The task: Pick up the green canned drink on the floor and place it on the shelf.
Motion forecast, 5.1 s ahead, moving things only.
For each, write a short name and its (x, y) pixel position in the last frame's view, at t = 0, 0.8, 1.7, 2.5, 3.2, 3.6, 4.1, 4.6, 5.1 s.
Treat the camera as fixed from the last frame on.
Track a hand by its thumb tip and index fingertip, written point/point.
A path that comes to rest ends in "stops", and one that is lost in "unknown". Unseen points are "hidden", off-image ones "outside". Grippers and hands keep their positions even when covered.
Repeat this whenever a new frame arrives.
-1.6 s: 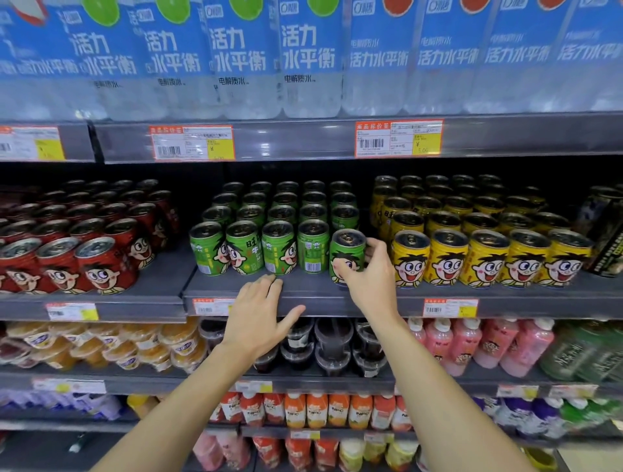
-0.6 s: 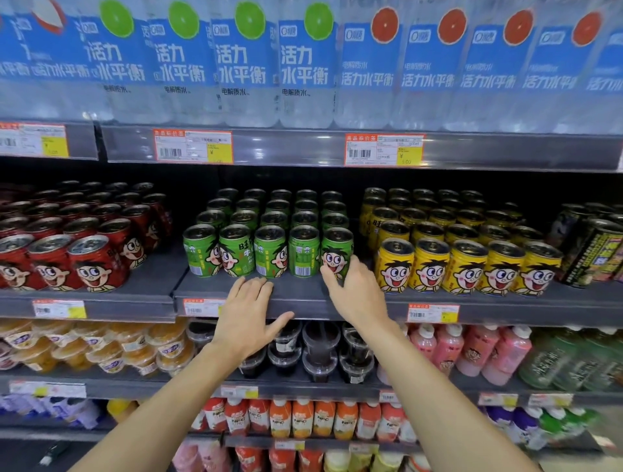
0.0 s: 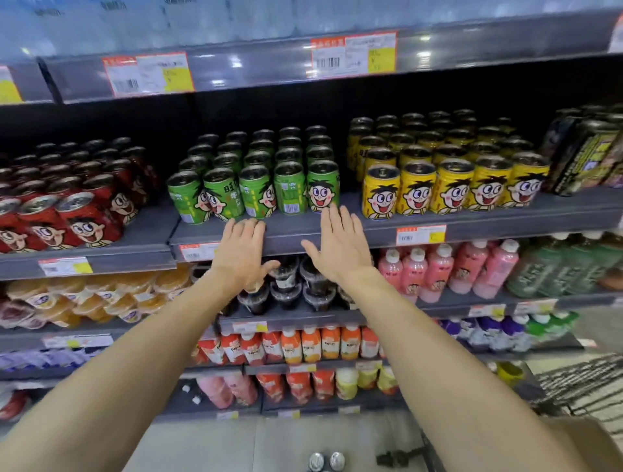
green cartoon drink can: hidden outside outside outside outside outside outside (237, 427) (162, 368)
green cartoon drink can: hidden outside outside outside outside outside (313, 460) (298, 404) (249, 347)
left hand: (279, 260)/(259, 223) outside/(222, 424) outside/(275, 471) outside outside/(305, 462) outside outside/(281, 459) (250, 438)/(227, 406) (179, 360)/(148, 328)
right hand: (305, 238)/(329, 205) (267, 471)/(287, 410) outside outside outside/(330, 467) outside outside/(317, 450) (284, 422)/(303, 386) (232, 355)/(253, 314)

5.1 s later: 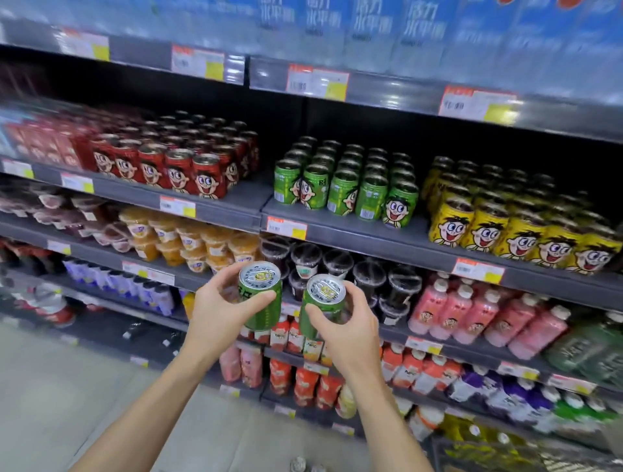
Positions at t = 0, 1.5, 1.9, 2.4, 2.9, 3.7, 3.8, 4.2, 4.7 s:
green cartoon drink can: (260, 295) (274, 188) (274, 188) (281, 186) stops
green cartoon drink can: (322, 306) (305, 193) (308, 194) stops
left hand: (273, 294)/(256, 263) (285, 188)/(269, 164) (284, 192)/(271, 168) (293, 191)/(279, 165) (295, 194)/(279, 168) (276, 230)/(263, 210) (277, 232)/(264, 211) (276, 237)/(265, 209) (277, 240)/(265, 207)
right hand: (309, 306)/(331, 282) (297, 182)/(322, 173) (299, 181)/(326, 174) (299, 180)/(327, 174) (295, 177)/(325, 176) (295, 192)/(328, 179) (299, 194)/(331, 181) (299, 186)/(334, 176) (299, 193)/(330, 183)

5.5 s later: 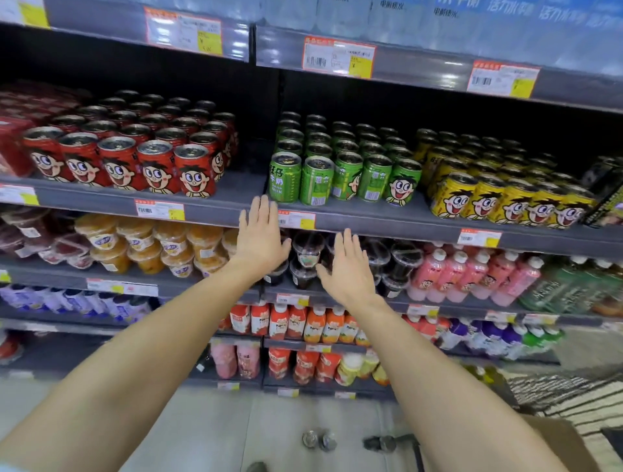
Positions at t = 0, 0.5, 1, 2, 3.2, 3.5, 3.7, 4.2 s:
green cartoon drink can: (311, 440) (311, 440) (311, 440) (311, 440) (312, 428) (319, 418) (325, 411) (339, 394)
green cartoon drink can: (327, 443) (327, 443) (327, 443) (327, 443) (334, 431) (349, 429) (362, 421) (417, 401)
left hand: (288, 238)/(270, 199) (340, 349)/(332, 309) (342, 418)/(336, 376) (312, 448)/(312, 422) (320, 439)/(310, 422) (330, 429)/(315, 409) (336, 423)/(319, 397) (351, 402)/(329, 370)
right hand: (319, 261)/(342, 231) (379, 350)/(399, 318) (362, 416)/(377, 382) (320, 455)/(331, 426) (324, 437)/(339, 428) (336, 435)/(353, 423) (348, 429)/(369, 415) (399, 407)/(423, 382)

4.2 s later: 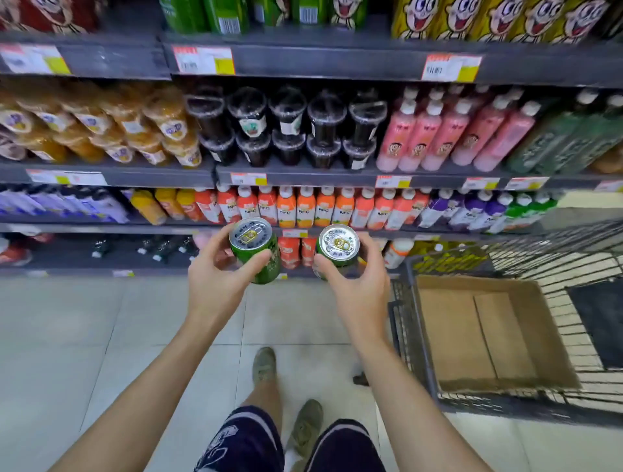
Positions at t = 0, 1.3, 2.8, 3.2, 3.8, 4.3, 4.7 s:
green cartoon drink can: (254, 248) outside outside outside outside stops
green cartoon drink can: (337, 250) outside (314, 2) (314, 1) (310, 2) (312, 5) (315, 1)
left hand: (267, 255)/(247, 228) outside outside (281, 9)/outside (232, 55)/(216, 39) (239, 70)/(219, 40) (238, 70)/(216, 37)
right hand: (317, 257)/(350, 235) outside outside outside outside outside outside

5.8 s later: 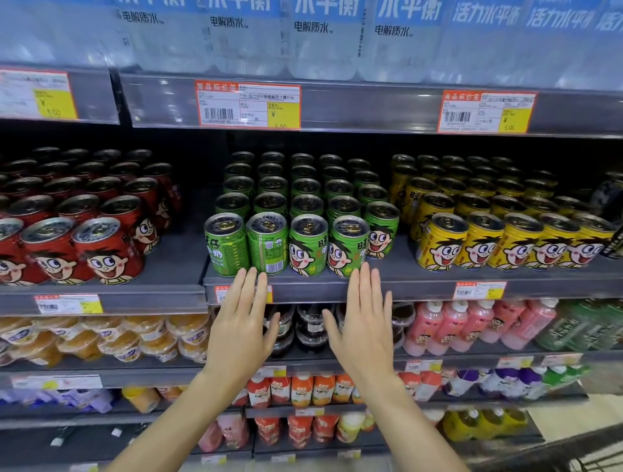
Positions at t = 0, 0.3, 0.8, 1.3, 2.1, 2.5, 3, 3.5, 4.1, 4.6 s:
green cartoon drink can: (381, 229) (381, 229) (381, 229) (378, 229) (388, 247) stops
green cartoon drink can: (373, 196) (373, 196) (373, 196) (373, 196) (373, 196) (373, 201) (374, 207) (377, 210) stops
left hand: (273, 309)/(257, 274) (272, 315)/(257, 277) (262, 314)/(255, 276) (365, 237)/(362, 200) (367, 243)/(357, 215) (360, 206)/(344, 197) (363, 210)/(343, 202) (362, 209)/(344, 201) (351, 195)/(333, 182) (351, 194)/(337, 185)
right hand: (328, 308)/(359, 272) (334, 313)/(359, 274) (378, 281)/(382, 243) (375, 224)/(380, 195) (386, 245)/(381, 216) (373, 201)/(378, 182) (377, 213)/(374, 195) (385, 213)/(378, 199) (369, 187)/(370, 168) (365, 191)/(363, 178)

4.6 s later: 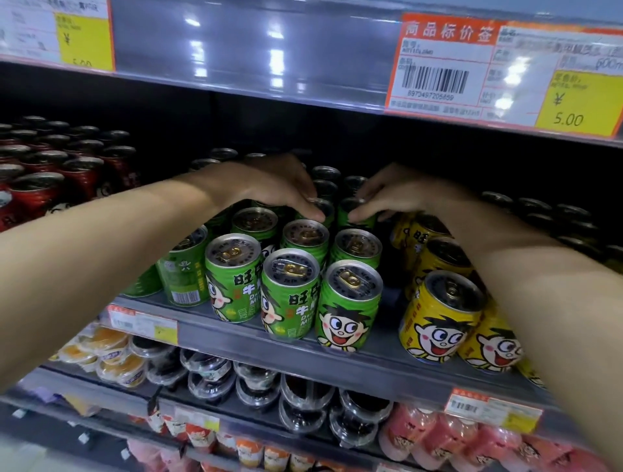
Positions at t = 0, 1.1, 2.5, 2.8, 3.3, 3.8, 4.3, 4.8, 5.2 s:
green cartoon drink can: (355, 185) (356, 189) (358, 197) (359, 199) hidden hidden hidden hidden hidden
left hand: (324, 219)/(315, 205) (332, 199)/(314, 196) (328, 198)/(322, 187) (293, 183)/(279, 181) (294, 191)/(276, 188) (293, 187)/(267, 187) (219, 169)/(219, 162) (214, 173)/(205, 173) (217, 173)/(204, 174)
right hand: (351, 219)/(357, 202) (344, 191)/(359, 181) (350, 201)/(357, 194) (322, 181)/(339, 182) (305, 198)/(320, 200) (304, 193)/(323, 198) (238, 175)/(260, 172) (225, 175)/(252, 178) (232, 178)/(254, 177)

